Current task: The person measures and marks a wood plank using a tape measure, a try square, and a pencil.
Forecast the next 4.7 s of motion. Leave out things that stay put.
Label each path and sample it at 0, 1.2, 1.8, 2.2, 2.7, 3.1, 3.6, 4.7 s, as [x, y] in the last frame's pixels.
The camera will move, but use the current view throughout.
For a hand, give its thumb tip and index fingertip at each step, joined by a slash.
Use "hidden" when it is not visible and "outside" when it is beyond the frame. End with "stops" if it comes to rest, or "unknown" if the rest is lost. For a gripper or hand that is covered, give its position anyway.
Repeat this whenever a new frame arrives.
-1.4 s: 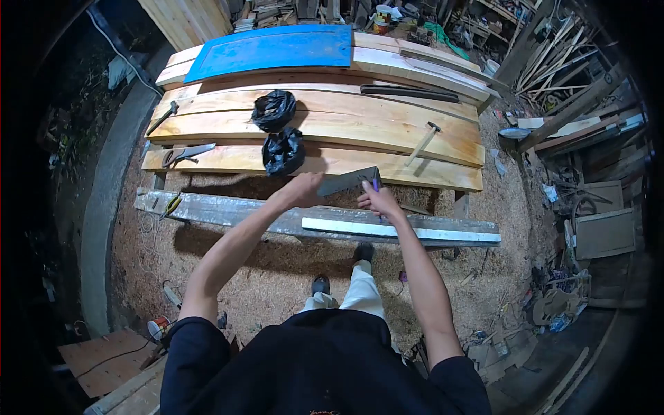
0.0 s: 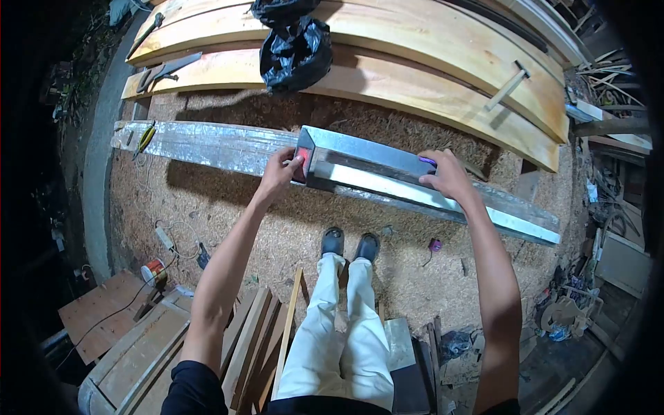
steel try square with red and black handle: [358, 148] [362, 160] [361, 161] [365, 161] [363, 159] [377, 153] [383, 161] [436, 164]
purple pencil: [427, 161] [432, 166] [427, 175] [435, 168] [438, 160] [434, 159] [433, 174] [492, 186]
left hand: [302, 156]/[302, 153] [306, 168]/[303, 163] [314, 173]/[302, 164] [314, 172]/[306, 167] [312, 171]/[303, 164] [327, 162]/[314, 155] [340, 169]/[320, 161] [391, 174]/[372, 157]
right hand: [424, 183]/[424, 159] [424, 178]/[419, 165] [420, 190]/[418, 170] [426, 174]/[423, 165] [434, 173]/[422, 159] [422, 178]/[425, 155] [422, 193]/[431, 168] [485, 195]/[487, 177]

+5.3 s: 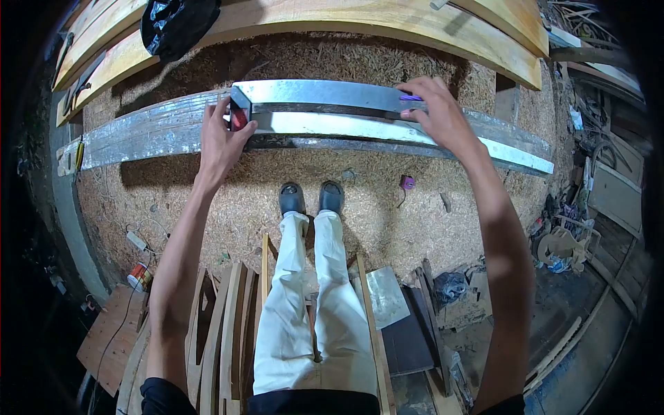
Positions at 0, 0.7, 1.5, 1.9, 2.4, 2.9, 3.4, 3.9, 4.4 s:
steel try square with red and black handle: [314, 92] [273, 103] [274, 109] [276, 110] [267, 103] [251, 86] [245, 91] stops
purple pencil: [412, 99] [350, 103] [350, 111] [350, 103] [436, 234] [439, 241] [424, 221] [410, 203] [469, 264]
pink and blue tape measure: [407, 183] [407, 183] [407, 183] [407, 183] [407, 183] [407, 183] [407, 183] [409, 190] [457, 242]
left hand: [256, 123]/[229, 97] [216, 132]/[203, 118] [217, 137]/[195, 108] [215, 138]/[196, 101] [211, 137]/[193, 109] [200, 131]/[180, 121] [399, 205]/[410, 196] [411, 193]/[418, 189] [461, 252]/[470, 235]
right hand: [406, 114]/[402, 87] [349, 117]/[345, 94] [346, 119]/[339, 102] [339, 114]/[342, 90] [431, 223]/[446, 210] [439, 230]/[450, 221] [428, 223]/[437, 207] [412, 201]/[424, 192] [467, 258]/[480, 242]

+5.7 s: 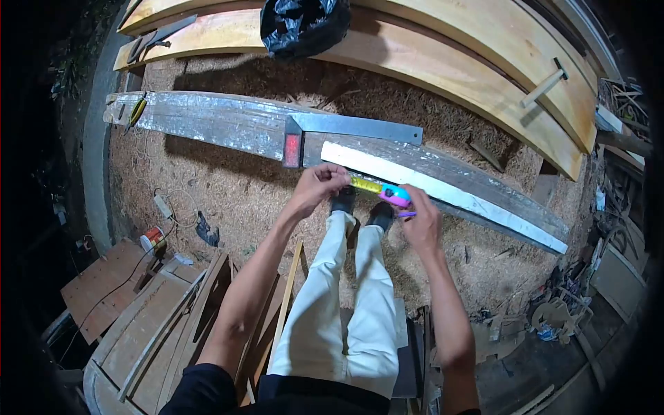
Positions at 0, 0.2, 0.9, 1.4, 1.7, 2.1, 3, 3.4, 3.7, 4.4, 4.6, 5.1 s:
purple pencil: [408, 214] [413, 208] [419, 205] [443, 204] [457, 201] [463, 201] [459, 207] [450, 201] [444, 200] [298, 156] [251, 143] [315, 84]
pink and blue tape measure: [394, 195] [402, 191] [408, 188] [432, 190] [448, 191] [454, 192] [451, 198] [441, 194] [436, 192] [292, 150] [251, 139] [241, 123]
left hand: [346, 180]/[347, 175] [338, 166]/[337, 162] [324, 150]/[321, 145] [322, 150]/[321, 146] [323, 150]/[320, 145] [323, 150]/[319, 146] [322, 150]/[319, 145] [322, 150]/[318, 145] [321, 149]/[318, 144] [281, 154]/[283, 134] [250, 151]/[242, 128] [237, 122]/[229, 110]
right hand: [402, 210]/[404, 187] [412, 204]/[409, 181] [417, 203]/[415, 178] [441, 205]/[439, 181] [455, 203]/[456, 182] [458, 203]/[462, 183] [457, 211]/[459, 190] [448, 206]/[450, 185] [442, 204]/[444, 183] [312, 159]/[294, 135] [260, 145]/[251, 128] [321, 93]/[314, 83]

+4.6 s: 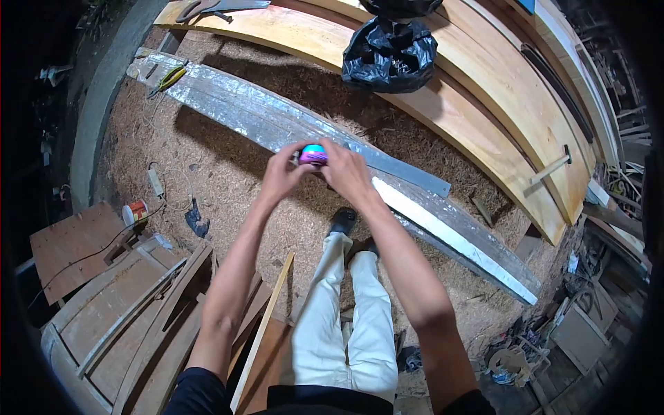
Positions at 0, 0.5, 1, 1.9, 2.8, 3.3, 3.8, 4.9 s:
steel try square with red and black handle: [389, 164] [389, 164] [391, 167] [411, 188] [406, 186] [406, 186] [410, 197] [429, 218]
purple pencil: [316, 161] [388, 126] [457, 197] [469, 228] [468, 225] [468, 226] [461, 256] [424, 282]
pink and blue tape measure: [313, 156] [296, 133] stops
left hand: [312, 168]/[309, 143] [296, 131]/[289, 116] [354, 179]/[337, 155] [371, 194]/[361, 164] [375, 195]/[359, 167] [373, 194]/[363, 168] [389, 185]/[385, 155] unknown
right hand: [324, 165]/[322, 147] [391, 136]/[387, 124] [447, 203]/[451, 188] [456, 233]/[466, 220] [454, 231]/[462, 218] [454, 231]/[462, 218] [446, 255]/[454, 251] [414, 273]/[415, 272]

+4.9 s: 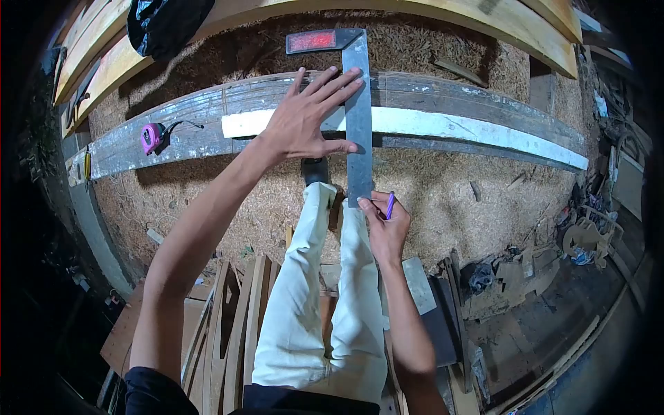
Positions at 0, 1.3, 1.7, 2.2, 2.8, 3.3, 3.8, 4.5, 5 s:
steel try square with red and black handle: [359, 112] [362, 160] [358, 159] stops
purple pencil: [390, 205] [382, 238] [375, 232] [368, 234] [379, 231] [379, 232] [377, 232] [405, 132] [399, 131]
right hand: [363, 200]/[370, 197] [368, 230]/[373, 221] [363, 223]/[367, 218] [357, 228]/[359, 220] [365, 223]/[368, 218] [364, 224]/[368, 220] [365, 224]/[366, 219] [397, 126]/[390, 115] [389, 125]/[389, 119]

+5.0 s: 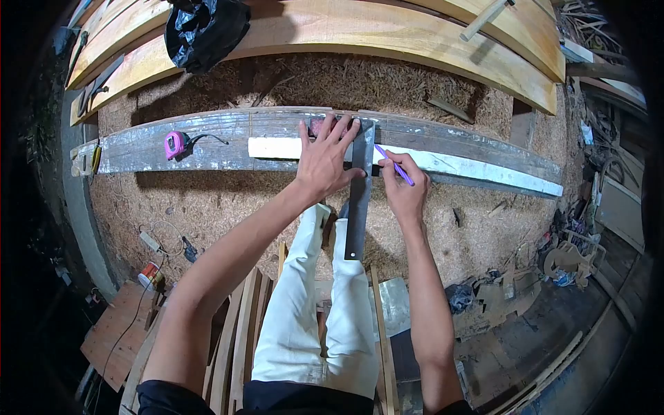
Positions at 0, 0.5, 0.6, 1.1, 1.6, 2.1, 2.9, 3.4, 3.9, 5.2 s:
steel try square with red and black handle: [360, 186] [360, 186] [360, 187] [360, 188] [360, 188] [361, 183] [352, 258] [404, 274] [475, 264] [484, 180]
purple pencil: [395, 166] [392, 170] [391, 172] [386, 199] [376, 226] [375, 227] [419, 292] [474, 285] [523, 264] [499, 221]
right hand: [388, 161]/[388, 156] [385, 166]/[387, 162] [384, 169]/[385, 163] [383, 196]/[384, 192] [359, 220]/[364, 215] [358, 218]/[365, 215] [396, 308]/[408, 287] [463, 299]/[467, 284] [510, 284]/[522, 260] [488, 227]/[496, 212]

